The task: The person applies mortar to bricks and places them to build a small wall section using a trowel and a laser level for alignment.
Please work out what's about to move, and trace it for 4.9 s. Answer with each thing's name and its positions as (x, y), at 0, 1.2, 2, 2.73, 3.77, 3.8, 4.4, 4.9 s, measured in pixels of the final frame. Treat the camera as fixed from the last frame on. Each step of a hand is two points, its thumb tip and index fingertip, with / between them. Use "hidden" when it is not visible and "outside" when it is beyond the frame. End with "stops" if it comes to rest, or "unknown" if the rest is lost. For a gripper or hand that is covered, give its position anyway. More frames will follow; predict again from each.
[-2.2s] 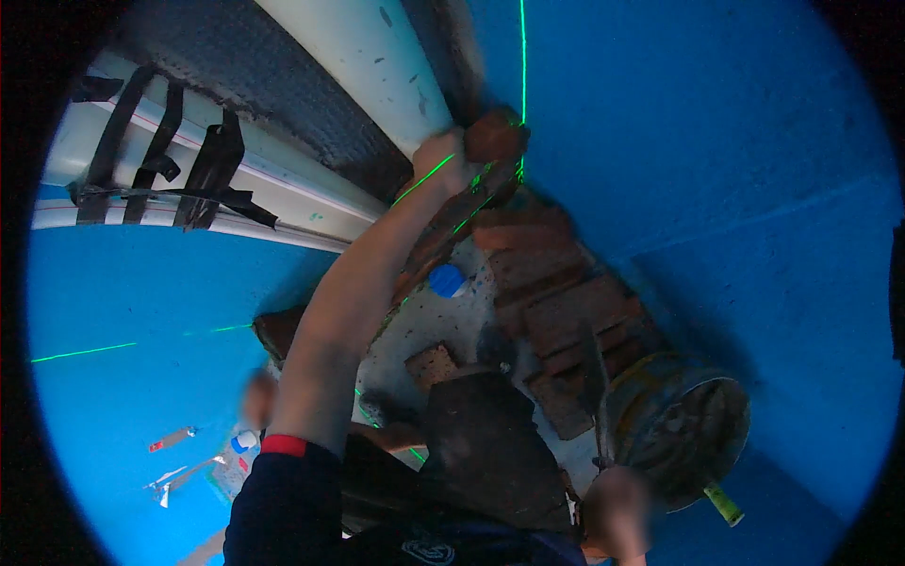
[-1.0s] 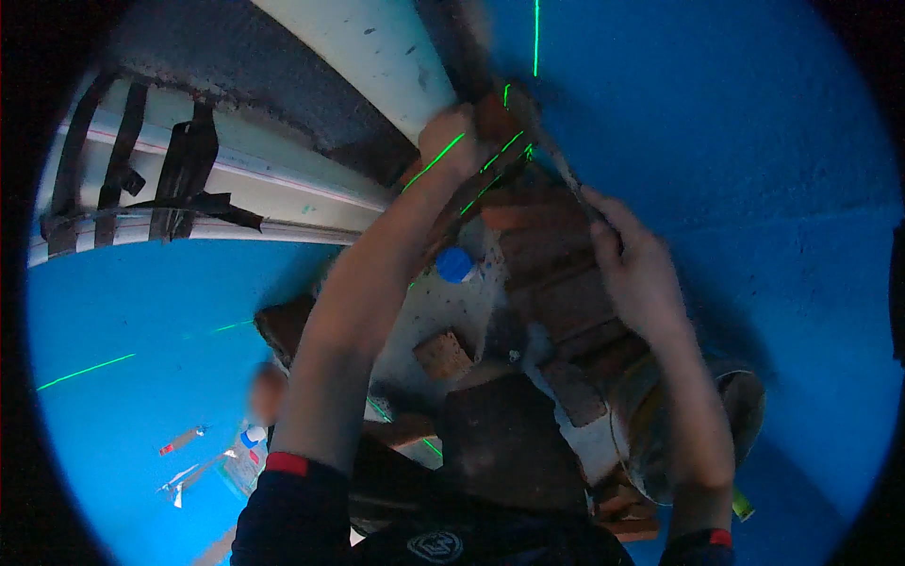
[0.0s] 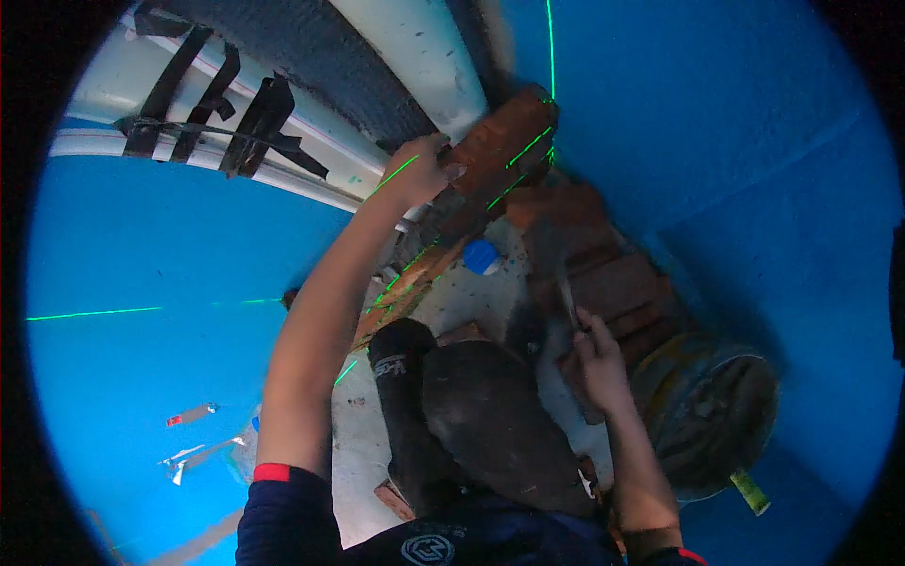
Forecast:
metal brick trowel: (561, 276) (586, 224) (554, 212) (477, 226) (518, 181) (518, 180) (525, 155) (565, 200)
right hand: (583, 338)/(579, 315) (580, 286)/(580, 283) (546, 246)/(532, 256) (434, 248)/(437, 264) (487, 194)/(494, 213) (489, 193)/(496, 212) (476, 183)/(483, 203) (520, 261)/(524, 282)

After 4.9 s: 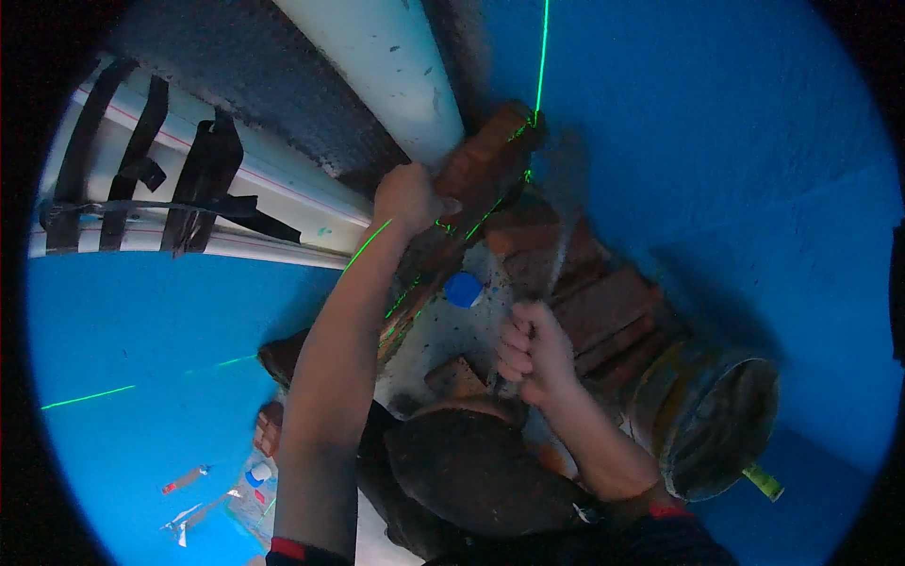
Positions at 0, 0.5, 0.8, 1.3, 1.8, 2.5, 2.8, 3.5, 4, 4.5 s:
metal brick trowel: (564, 233) (598, 305) (643, 327) (738, 399) (713, 441) (680, 486) (695, 430) (748, 493) (718, 522) (708, 511)
red brick: (526, 232) (526, 232) (526, 232) (526, 232) (526, 232) (559, 258) (595, 281) (717, 448) (700, 486) (707, 490)
left hand: (454, 208)/(429, 187) (456, 209)/(425, 186) (433, 307)/(411, 281) (455, 302)/(443, 306) (550, 218)/(552, 192) (538, 272)/(517, 230) (559, 302)/(558, 239) (695, 450)/(729, 403) (695, 486)/(732, 448) (693, 486)/(735, 455)
right hand: (521, 305)/(527, 327) (573, 379)/(582, 394) (615, 409)/(618, 419) (693, 488)/(695, 501) (710, 501)/(707, 512) (682, 502)/(667, 519) (676, 459)/(659, 472) (714, 542)/(695, 542) outside/(697, 563) (671, 561)/(684, 553)

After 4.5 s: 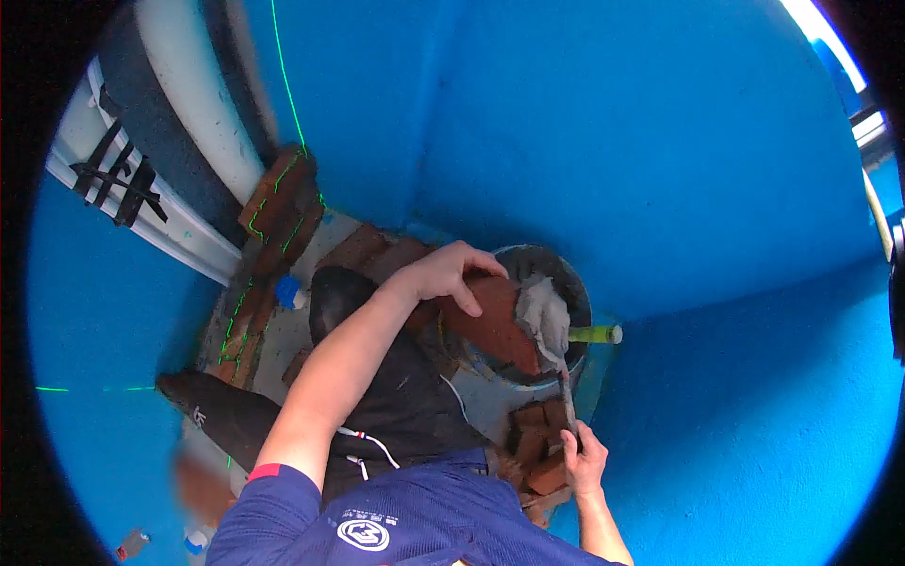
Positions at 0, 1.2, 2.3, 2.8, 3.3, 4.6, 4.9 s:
metal brick trowel: (563, 371) (533, 347) (512, 346) (496, 356) (500, 351) (397, 279) (331, 264)
red brick: (495, 318) (496, 278) (215, 256) (226, 266) (233, 261) (235, 280) (238, 277)
left hand: (474, 318)/(505, 284) (486, 281)/(481, 245) (214, 281)/(188, 264) (231, 289)/(210, 275) (239, 279)/(219, 262) (230, 321)/(213, 299) (229, 314)/(218, 299)
right hand: (564, 434)/(574, 422) (536, 428)/(545, 411) (544, 404)/(552, 392) (530, 407)/(534, 399) (531, 398)/(531, 388) (447, 321)/(445, 312) (385, 284)/(379, 273)

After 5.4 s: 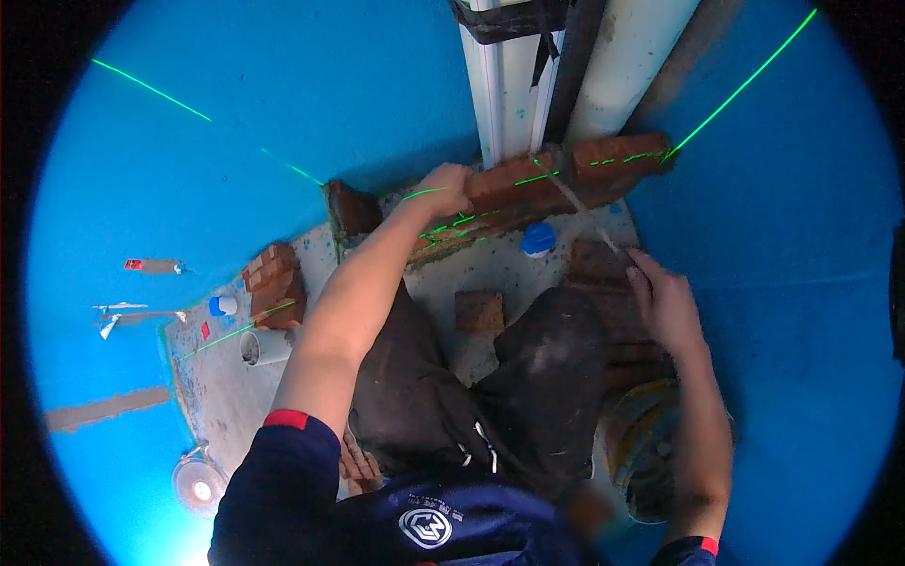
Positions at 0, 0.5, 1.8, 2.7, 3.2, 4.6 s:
metal brick trowel: (585, 215) (587, 218) (628, 199) (619, 183) (646, 199) (614, 188)
right hand: (639, 272)/(635, 249) (630, 267)/(627, 250) (676, 244)/(674, 223) (664, 215)/(657, 195) (672, 270)/(679, 249) (644, 183)/(613, 184)

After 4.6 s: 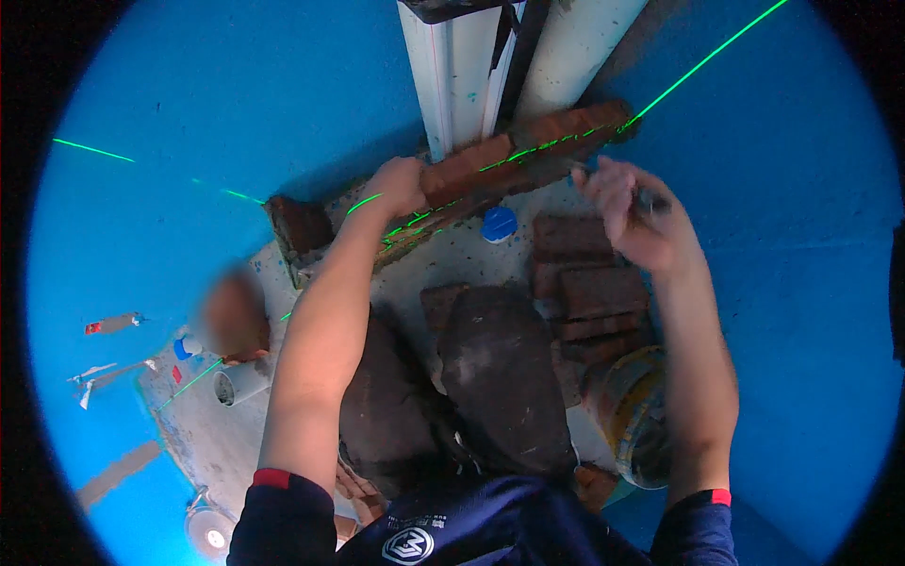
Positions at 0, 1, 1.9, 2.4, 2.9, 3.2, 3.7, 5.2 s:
metal brick trowel: (587, 170) (585, 245) (498, 229) (517, 232) (614, 296) (678, 344) (705, 472) hidden
left hand: (420, 197)/(420, 183) (425, 199)/(426, 185) (421, 208)/(419, 188) (423, 205)/(419, 184) (345, 142)/(327, 132) (401, 287)/(395, 288) (593, 235)/(591, 222) (576, 288)/(580, 269)
right hand: (620, 162)/(586, 166) (579, 302)/(583, 301) (483, 275)/(491, 277) (504, 283)/(510, 279) (565, 354)/(574, 342) (646, 397)/(644, 386) (678, 512)/(671, 505) (657, 479)/(646, 480)

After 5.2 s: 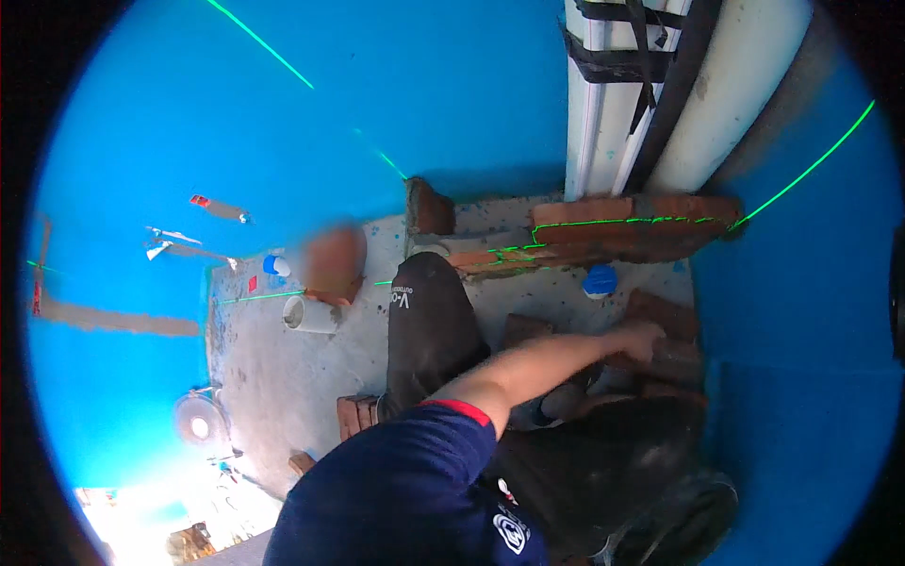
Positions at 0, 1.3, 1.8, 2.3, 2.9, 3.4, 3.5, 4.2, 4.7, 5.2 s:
metal brick trowel: hidden (622, 403) (600, 325) (589, 322) (568, 298) (630, 312) (642, 303) (567, 316) (601, 306) (749, 397)
red brick: (660, 320) (528, 333) (535, 305) (535, 301) (534, 281) (538, 274) (539, 284) (517, 324) (520, 343) (513, 299)
left hand: (649, 362)/(659, 346) (488, 358)/(529, 321) (465, 329)/(496, 301) (458, 331)/(509, 289) (487, 312)/(511, 253) (487, 303)/(504, 248) (480, 316)/(503, 261) (441, 354)/(503, 295) (456, 358)/(511, 305) (467, 323)/(500, 269)
right hand: outside (636, 521)/(650, 506) (622, 475)/(621, 462) (621, 471)/(626, 464) (602, 441)/(606, 408) (605, 470)/(608, 457) (622, 472)/(624, 457) (603, 471)/(605, 443) (653, 478)/(656, 459) (709, 514)/(719, 492)

